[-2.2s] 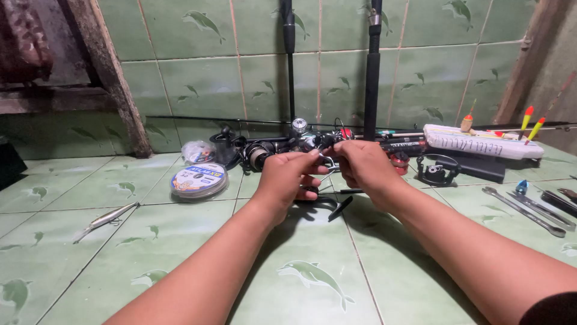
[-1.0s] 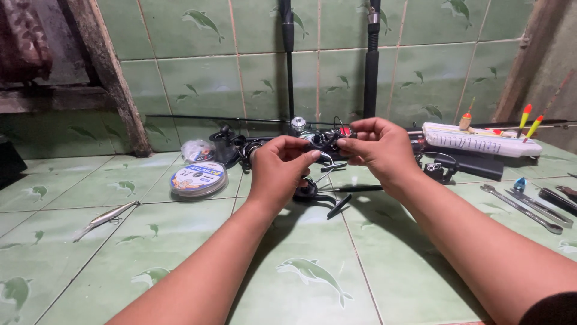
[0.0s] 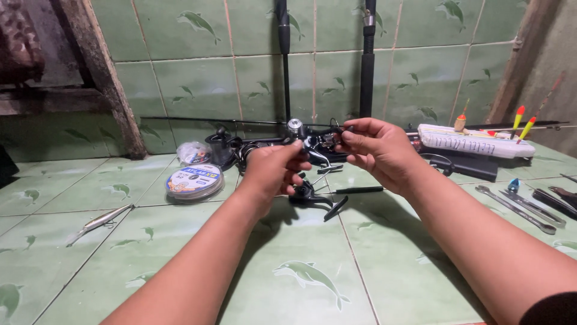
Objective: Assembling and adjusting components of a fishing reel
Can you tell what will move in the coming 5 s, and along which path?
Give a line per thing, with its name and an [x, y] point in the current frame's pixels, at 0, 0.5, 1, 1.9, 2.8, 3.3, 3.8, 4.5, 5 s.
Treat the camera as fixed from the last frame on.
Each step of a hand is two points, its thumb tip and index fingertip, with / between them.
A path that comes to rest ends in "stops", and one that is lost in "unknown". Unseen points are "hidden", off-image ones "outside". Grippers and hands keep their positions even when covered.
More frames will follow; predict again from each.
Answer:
black fishing reel body: [304, 192] [304, 192] [304, 192] [304, 192] [304, 192] [304, 192] [304, 192] [317, 208] [320, 187]
left hand: [298, 143]/[304, 157] [334, 155]/[331, 165] [387, 140]/[381, 138] [397, 157]/[397, 156] [383, 154]/[388, 152] [367, 157]/[370, 151] [329, 137]/[340, 135] [309, 191]/[314, 180] [327, 191]/[320, 179]
right hand: [346, 134]/[345, 124] [367, 144]/[370, 130] [423, 139]/[423, 124] [422, 151]/[411, 149] [412, 149]/[404, 144] [411, 145]/[404, 140] [370, 148]/[364, 137] [333, 187]/[330, 186] [342, 172]/[337, 167]

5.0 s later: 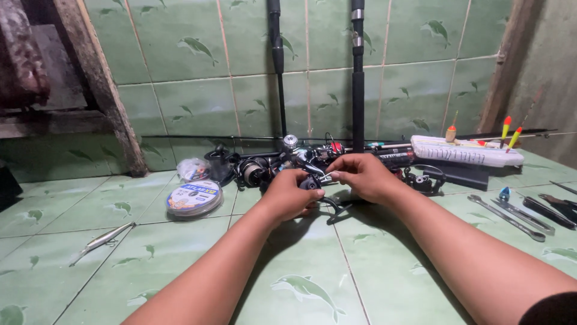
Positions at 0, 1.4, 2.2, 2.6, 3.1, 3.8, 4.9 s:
black fishing reel body: [311, 188] [300, 182] [297, 176] [296, 174] [297, 179] [298, 180] [298, 175]
small black screwdriver: [353, 202] [339, 198] [333, 158] [321, 161] [313, 171] [311, 172] [315, 169]
left hand: [320, 194]/[314, 184] [307, 184]/[299, 175] [310, 184]/[303, 175] [302, 176]/[297, 170] [289, 177]/[301, 172] [287, 170]/[303, 167] [291, 159]/[299, 152]
right hand: [334, 177]/[329, 173] [340, 207]/[341, 203] [339, 159]/[336, 158] [327, 170]/[320, 159] [318, 178]/[309, 171] [317, 180]/[307, 175] [323, 171]/[322, 176]

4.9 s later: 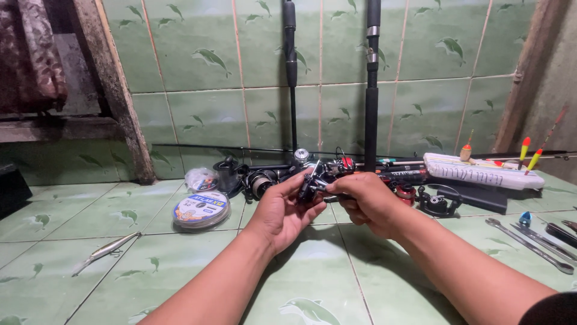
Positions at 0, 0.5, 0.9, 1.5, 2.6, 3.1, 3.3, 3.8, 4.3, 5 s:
black fishing reel body: [308, 190] [310, 188] [309, 188] [308, 188] [306, 183] [306, 184] [306, 182] [306, 179] stops
right hand: [335, 188]/[333, 193] [333, 188]/[333, 193] [330, 191]/[329, 193] [326, 192]/[324, 188] [325, 184]/[321, 188] [321, 195]/[322, 180] [322, 182]/[324, 184] [321, 190]/[325, 178] [321, 191]/[324, 177] [324, 175]/[321, 178]

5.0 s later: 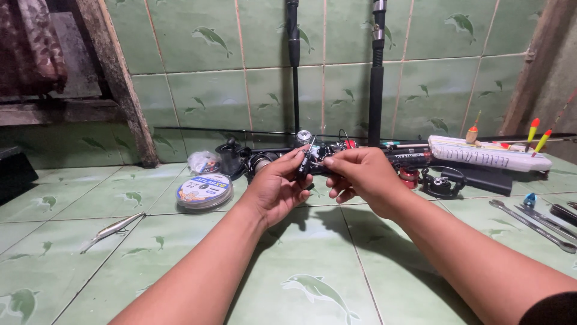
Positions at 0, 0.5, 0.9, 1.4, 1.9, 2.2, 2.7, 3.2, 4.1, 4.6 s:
left hand: [302, 152]/[307, 145] [301, 153]/[307, 146] [301, 153]/[306, 145] [303, 154]/[307, 146] [309, 156]/[310, 147] [314, 159]/[314, 149] [302, 157]/[306, 153] [292, 149]/[304, 155] [289, 147]/[312, 154] [294, 151]/[310, 165]
right hand: [327, 162]/[324, 166] [327, 162]/[323, 167] [319, 178]/[320, 162] [322, 177]/[322, 163] [323, 170]/[321, 164] [325, 173]/[321, 170] [333, 172]/[333, 172] [337, 211]/[336, 213] [334, 203]/[341, 209] [352, 204]/[347, 199]

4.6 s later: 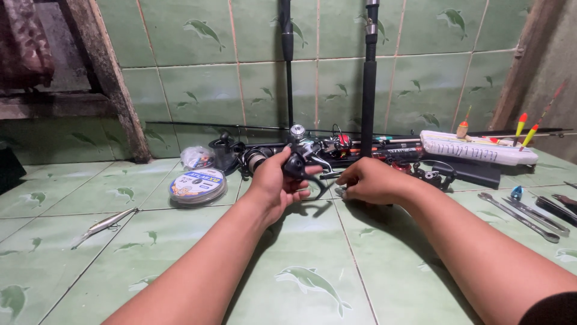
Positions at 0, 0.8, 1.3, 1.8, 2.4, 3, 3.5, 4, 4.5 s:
black fishing reel body: [295, 167] [295, 202] [287, 220] [299, 201] stops
small black screwdriver: hidden [316, 199] [316, 201] [357, 197] [409, 193] stops
left hand: [287, 145]/[304, 159] [285, 178]/[283, 195] [292, 179]/[279, 188] [309, 179]/[307, 182] [376, 173]/[376, 169] [449, 159]/[453, 159] [448, 162]/[453, 166] [433, 161]/[439, 163] [356, 158]/[361, 156]
right hand: [346, 198]/[341, 193] [326, 208]/[319, 202] [322, 207]/[317, 201] [325, 207]/[327, 206] [409, 144]/[407, 133] [470, 164]/[468, 158] [466, 165]/[470, 160] [468, 160]/[466, 158] [402, 146]/[398, 139]

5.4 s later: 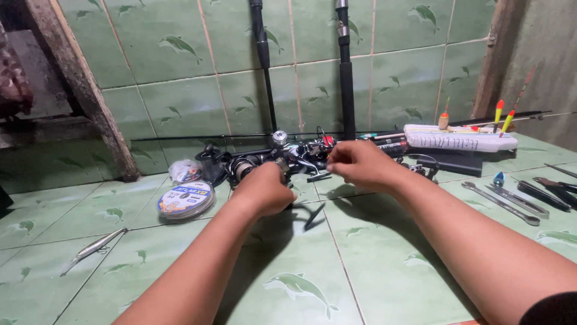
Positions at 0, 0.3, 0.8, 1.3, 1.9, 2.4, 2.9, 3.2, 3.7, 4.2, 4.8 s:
black fishing reel body: [292, 202] [299, 176] [290, 181] [290, 177] [291, 176] [290, 171] stops
left hand: [284, 195]/[281, 198] [306, 176]/[291, 175] [287, 174]/[285, 169] [293, 172]/[286, 167] [299, 161]/[291, 162] [303, 174]/[291, 162] [300, 178]/[292, 153] [297, 179]/[293, 155] stops
right hand: [333, 171]/[332, 170] [333, 150]/[332, 147] [309, 181]/[306, 177] [312, 175]/[310, 174] [314, 172]/[310, 172] [315, 171]/[310, 171] [312, 159]/[315, 170] [308, 164]/[316, 171] [310, 175]/[306, 166] [315, 165]/[315, 175] [314, 166]/[316, 173]

